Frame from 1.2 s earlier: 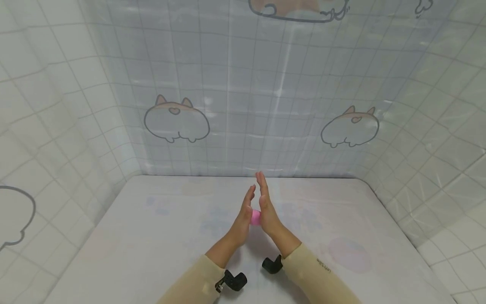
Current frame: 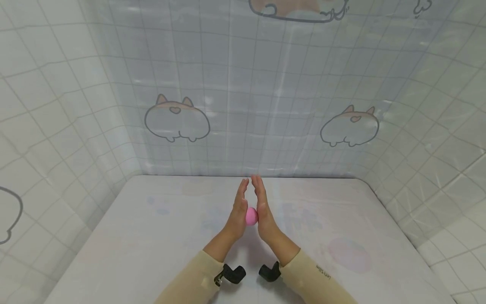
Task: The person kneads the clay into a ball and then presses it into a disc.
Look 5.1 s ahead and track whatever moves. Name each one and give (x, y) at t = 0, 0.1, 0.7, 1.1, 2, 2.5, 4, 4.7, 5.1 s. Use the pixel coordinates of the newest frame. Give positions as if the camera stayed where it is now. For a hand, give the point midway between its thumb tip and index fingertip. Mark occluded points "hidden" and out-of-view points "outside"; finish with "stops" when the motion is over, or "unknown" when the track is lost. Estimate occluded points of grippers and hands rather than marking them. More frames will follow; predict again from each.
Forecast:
right hand: (254, 189) (257, 187) (253, 183) (245, 192) (256, 183) (251, 184) (247, 190) (249, 193) (254, 183)

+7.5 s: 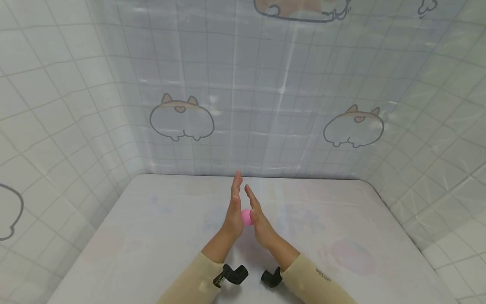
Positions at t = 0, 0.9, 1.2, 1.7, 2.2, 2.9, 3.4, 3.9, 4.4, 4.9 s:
pink clay ball: (246, 217) (256, 216) (256, 215) (250, 215) (251, 216) (257, 214) (251, 213) (251, 216) (260, 217) (254, 213)
left hand: (230, 184) (247, 193) (245, 193) (236, 184) (238, 186) (248, 193) (236, 184) (240, 185) (251, 197) (243, 190)
right hand: (243, 198) (254, 186) (253, 185) (248, 194) (251, 195) (257, 180) (250, 190) (252, 197) (264, 182) (254, 185)

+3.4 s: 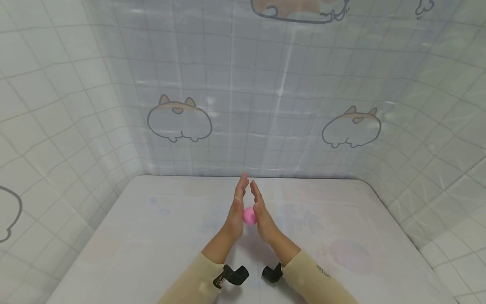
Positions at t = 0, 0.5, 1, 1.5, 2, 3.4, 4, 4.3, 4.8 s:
left hand: (234, 187) (238, 187) (249, 199) (241, 193) (229, 182) (234, 190) (241, 195) (239, 194) (224, 185)
right hand: (248, 192) (250, 199) (262, 184) (252, 187) (248, 197) (247, 193) (257, 192) (253, 190) (241, 199)

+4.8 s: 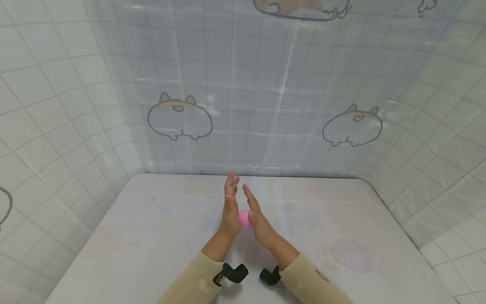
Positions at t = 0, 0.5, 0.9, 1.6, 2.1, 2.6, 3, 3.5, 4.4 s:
pink clay ball: (244, 218) (255, 220) (256, 219) (249, 219) (255, 217) (245, 217) (250, 220) stops
left hand: (224, 184) (245, 197) (244, 197) (233, 186) (241, 192) (227, 183) (237, 189) (242, 195) (237, 188)
right hand: (241, 198) (259, 187) (259, 182) (250, 192) (254, 184) (241, 196) (249, 193) (255, 183) (251, 190)

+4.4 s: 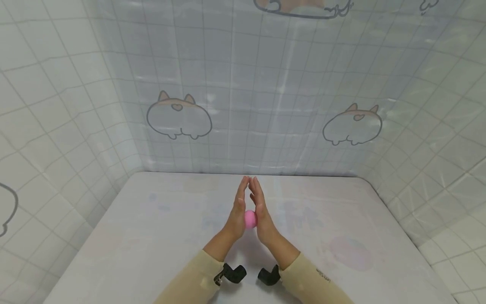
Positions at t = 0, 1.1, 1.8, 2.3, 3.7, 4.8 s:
left hand: (238, 188) (230, 186) (249, 199) (236, 190) (239, 192) (245, 198)

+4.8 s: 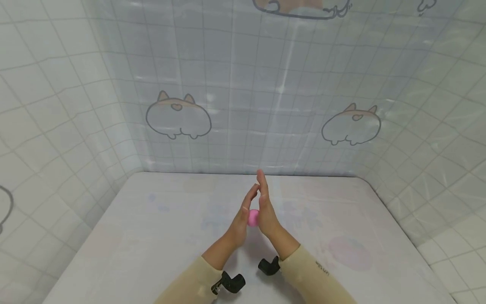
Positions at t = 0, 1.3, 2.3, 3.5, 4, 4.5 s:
pink clay ball: (253, 218) (247, 215) (249, 217) (251, 218) (248, 217) (244, 213)
left hand: (244, 196) (234, 185) (237, 192) (241, 194) (234, 189) (229, 179)
right hand: (255, 183) (248, 189) (249, 184) (251, 184) (246, 186) (241, 193)

